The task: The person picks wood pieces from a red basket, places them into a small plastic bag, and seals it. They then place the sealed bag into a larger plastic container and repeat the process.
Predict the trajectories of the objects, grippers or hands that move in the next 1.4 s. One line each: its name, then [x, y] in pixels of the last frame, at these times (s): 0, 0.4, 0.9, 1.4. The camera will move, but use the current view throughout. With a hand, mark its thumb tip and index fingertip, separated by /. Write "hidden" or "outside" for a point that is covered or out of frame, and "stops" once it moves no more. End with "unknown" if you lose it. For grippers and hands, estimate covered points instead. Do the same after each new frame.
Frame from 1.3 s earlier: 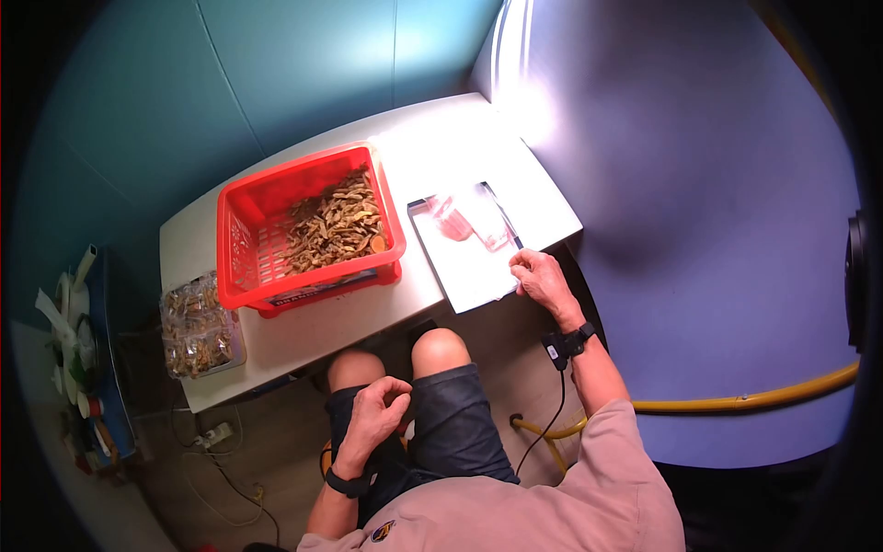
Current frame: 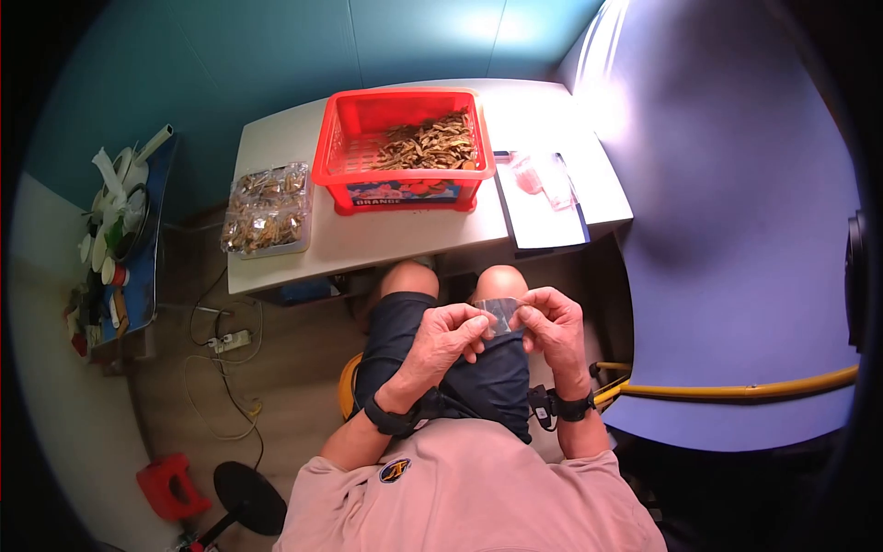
small clear plastic bag: [501, 315] [483, 344] [463, 340] hidden
left hand: [484, 321]/[492, 321] [467, 353]/[470, 355] [472, 354]/[464, 361] [476, 355]/[472, 356]
right hand: [522, 307]/[518, 301] [505, 333]/[503, 325] [473, 359]/[470, 346] [477, 345]/[466, 347]

